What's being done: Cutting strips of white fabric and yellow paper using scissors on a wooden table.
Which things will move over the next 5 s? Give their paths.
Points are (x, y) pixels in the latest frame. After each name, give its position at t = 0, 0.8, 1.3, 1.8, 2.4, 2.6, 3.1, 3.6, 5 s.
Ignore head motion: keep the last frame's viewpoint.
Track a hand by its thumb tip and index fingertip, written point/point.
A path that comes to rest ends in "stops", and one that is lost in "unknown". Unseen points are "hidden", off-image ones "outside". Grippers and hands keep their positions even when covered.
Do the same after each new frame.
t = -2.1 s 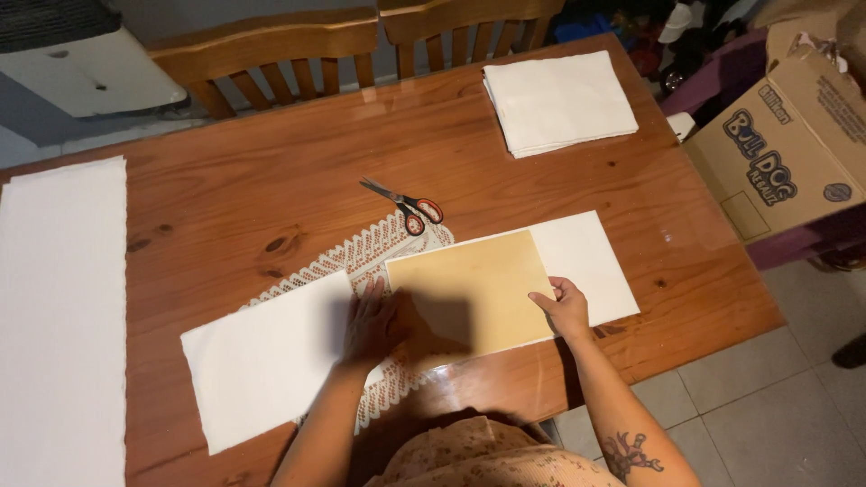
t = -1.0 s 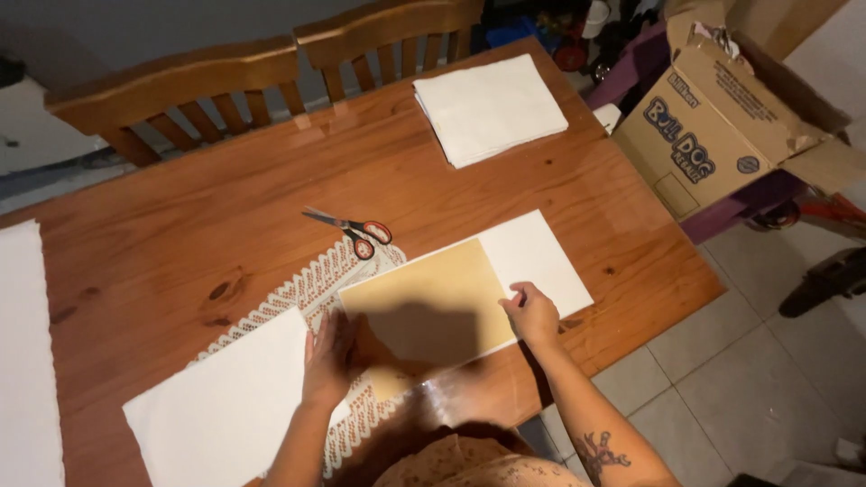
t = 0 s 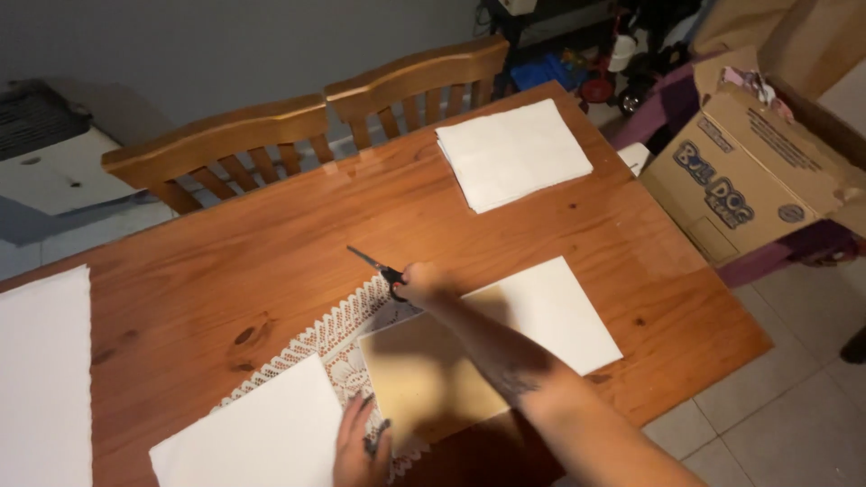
black and red scissors: (387, 273) (600, 466) (587, 446) (584, 438) (581, 431) (580, 430) (580, 432) (577, 426) (577, 402)
left hand: (387, 431)/(369, 400) (518, 366)/(514, 346) (518, 373)/(512, 342) (525, 379)/(514, 339) stops
right hand: (397, 288)/(412, 288) outside (581, 461)/(594, 472) (578, 460)/(582, 471) (559, 448)/(580, 466) (560, 446)/(580, 465) (567, 453)/(580, 467) (572, 447)/(581, 460) (548, 417)/(579, 449)

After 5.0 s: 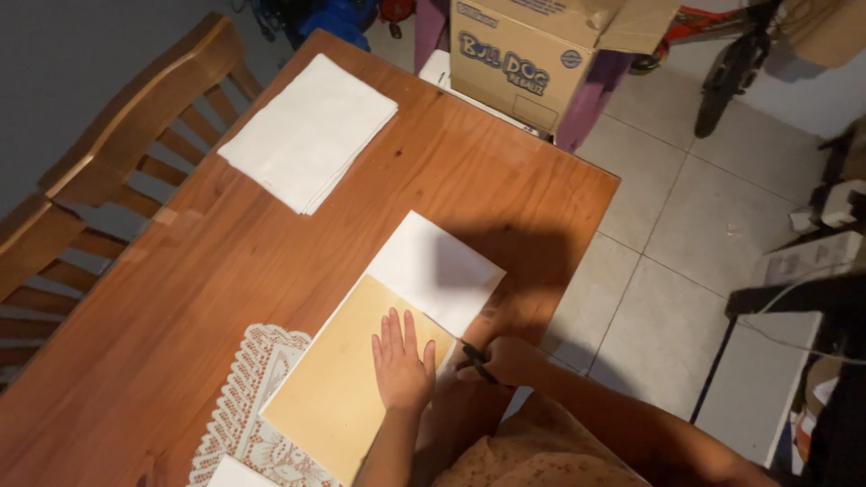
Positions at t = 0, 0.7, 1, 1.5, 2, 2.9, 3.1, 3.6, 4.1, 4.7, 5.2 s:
black and red scissors: (468, 350) (463, 347) (464, 347) (455, 344) (455, 341) (443, 332) (443, 332) (442, 331) (436, 329) (425, 322) (419, 316)
left hand: (431, 343)/(406, 313) (434, 344)/(404, 314) (434, 344)/(403, 314) (433, 345)/(402, 315) (434, 344)/(401, 315) (429, 344)/(397, 315) (430, 343)/(397, 315) (464, 378)/(468, 366) (477, 374)/(470, 376) (479, 382)/(460, 363) (479, 381)/(466, 355)
right hand: (455, 378)/(496, 385) (468, 371)/(486, 383) (471, 369)/(483, 384) (462, 365)/(474, 374) (443, 366)/(471, 369) (430, 354)/(470, 364) (430, 353)/(471, 363) (437, 350)/(461, 361) (428, 351)/(459, 363) (410, 344)/(451, 345) (407, 340)/(444, 335)

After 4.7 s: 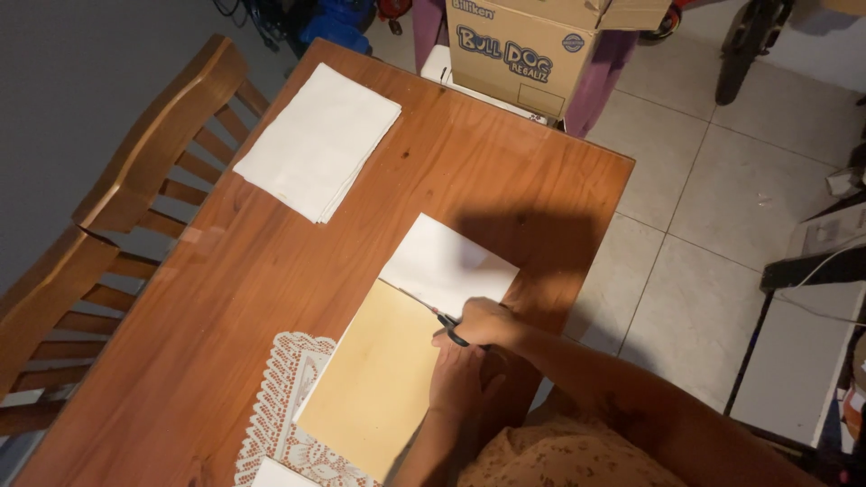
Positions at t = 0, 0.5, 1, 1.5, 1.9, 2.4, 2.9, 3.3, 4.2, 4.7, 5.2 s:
black and red scissors: (445, 321) (439, 315) (429, 312) (414, 306) (408, 300) (404, 295) (432, 230) (527, 210) stops
yellow paper sheet: (377, 380) (377, 380) (377, 380) (377, 380) (377, 380) (377, 380) (377, 380) (392, 377) (271, 365) (239, 369) (239, 369)
left hand: (503, 375)/(483, 358) (503, 375)/(489, 350) (502, 376)/(484, 345) (501, 378)/(482, 330) (501, 379)/(480, 325) (500, 379)/(480, 326) (409, 358)/(390, 337) (358, 382)/(327, 362) (364, 345)/(349, 322) (358, 372)/(334, 355) (375, 339)/(368, 333)
right hand: (432, 343)/(473, 341) (429, 339)/(465, 332) (421, 336)/(453, 328) (404, 329)/(441, 329) (398, 323)/(434, 322) (396, 318)/(426, 312) (442, 256)/(449, 257) (539, 225)/(546, 207) (446, 313)/(451, 308) (452, 287)/(447, 278) (455, 266)/(459, 266)

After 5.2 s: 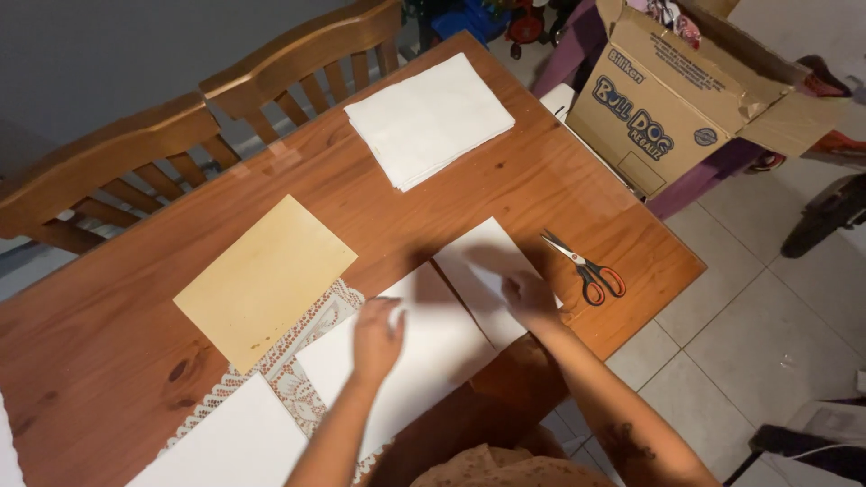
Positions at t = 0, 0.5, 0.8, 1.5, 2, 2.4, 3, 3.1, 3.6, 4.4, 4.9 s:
folded white fabric offcut: (495, 279) (426, 336) (399, 352) (397, 352) (395, 353) (401, 348) (405, 346) (405, 346) (405, 346) (397, 357) (398, 354)
white fabric rectangle: (230, 440) (230, 440) (230, 440) (230, 440) (230, 440) (230, 440) outside outside (225, 480) (395, 352) (398, 352)
left hand: (404, 313)/(399, 305) (375, 357)/(367, 338) (329, 388)/(328, 401) (336, 407)/(311, 406) (340, 409)/(310, 401) (389, 387)/(361, 363) outside outside (205, 480)/(187, 470) (328, 396)/(317, 394) (331, 409)/(312, 406)
right hand: (503, 283)/(504, 285) (480, 329)/(474, 324) (469, 308)/(480, 297) (468, 322)/(479, 319) (471, 324)/(480, 310) (417, 358)/(412, 323) (285, 424)/(300, 413) (277, 427)/(291, 420) (319, 401)/(317, 375) (449, 304)/(460, 301) (447, 304)/(454, 298)

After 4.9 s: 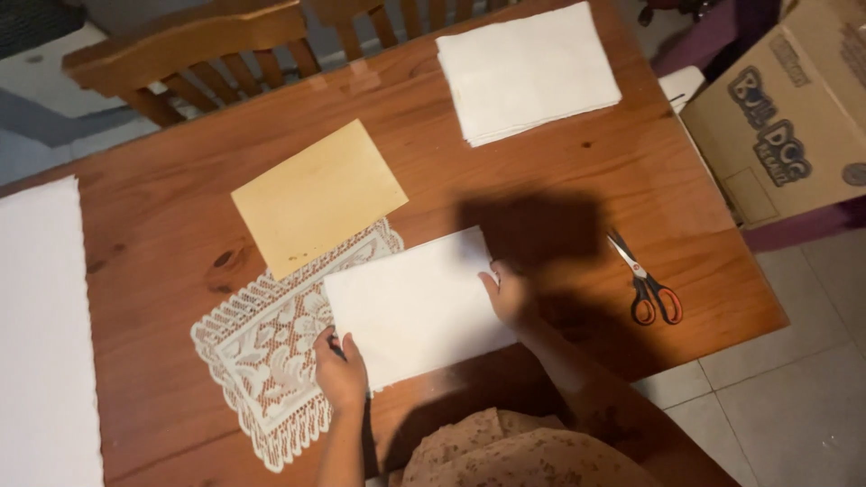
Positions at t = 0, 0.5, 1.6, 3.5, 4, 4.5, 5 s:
short white fabric strip: (421, 308) (421, 306) (540, 69) hidden hidden hidden hidden
folded white fabric offcut: (421, 308) (421, 306) (540, 69) hidden hidden hidden hidden
white fabric rectangle: (421, 308) (421, 306) (541, 68) (523, 88) stops
long white fabric strip: (45, 338) (45, 338) (45, 338) (45, 338) outside outside (205, 477)
left hand: (346, 338)/(329, 330) (354, 328)/(331, 328) (480, 76)/(455, 48) (296, 354)/(254, 348) unknown
right hand: (482, 275)/(491, 271) (486, 270)/(501, 266) (611, 49)/(624, 26) unknown

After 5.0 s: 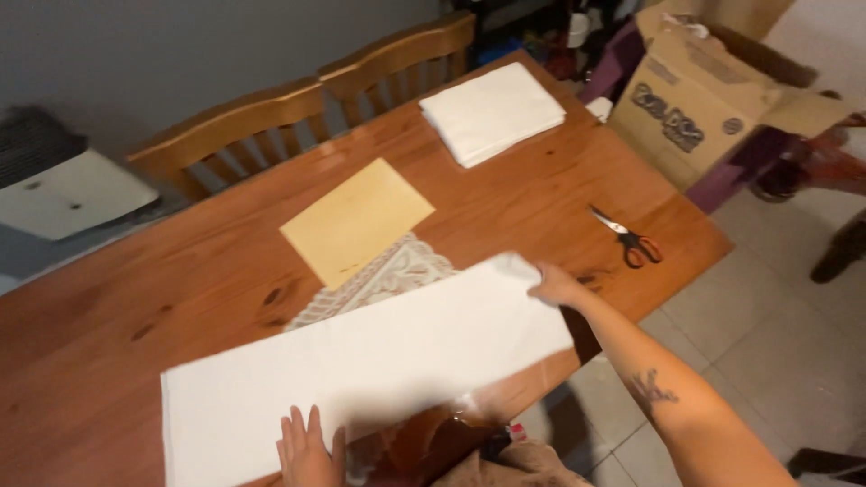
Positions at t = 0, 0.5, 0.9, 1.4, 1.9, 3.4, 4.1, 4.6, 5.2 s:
black and red scissors: (628, 238) (621, 224) (631, 235) (665, 252) outside outside outside outside outside
long white fabric strip: (372, 368) (459, 317) (474, 303) (473, 303) (450, 323) (439, 331) (447, 328) stops
left hand: (344, 432)/(315, 405) (445, 412)/(426, 381) (319, 450)/(291, 461) (313, 449)/(310, 457) (328, 463)/(331, 469) (328, 480)/(331, 486) (329, 485)/outside outside/(331, 486) outside/(333, 481)
right hand: (530, 295)/(526, 282) (622, 223)/(621, 218) (638, 252)/(654, 244) (661, 272)/(673, 278) outside outside outside outside outside

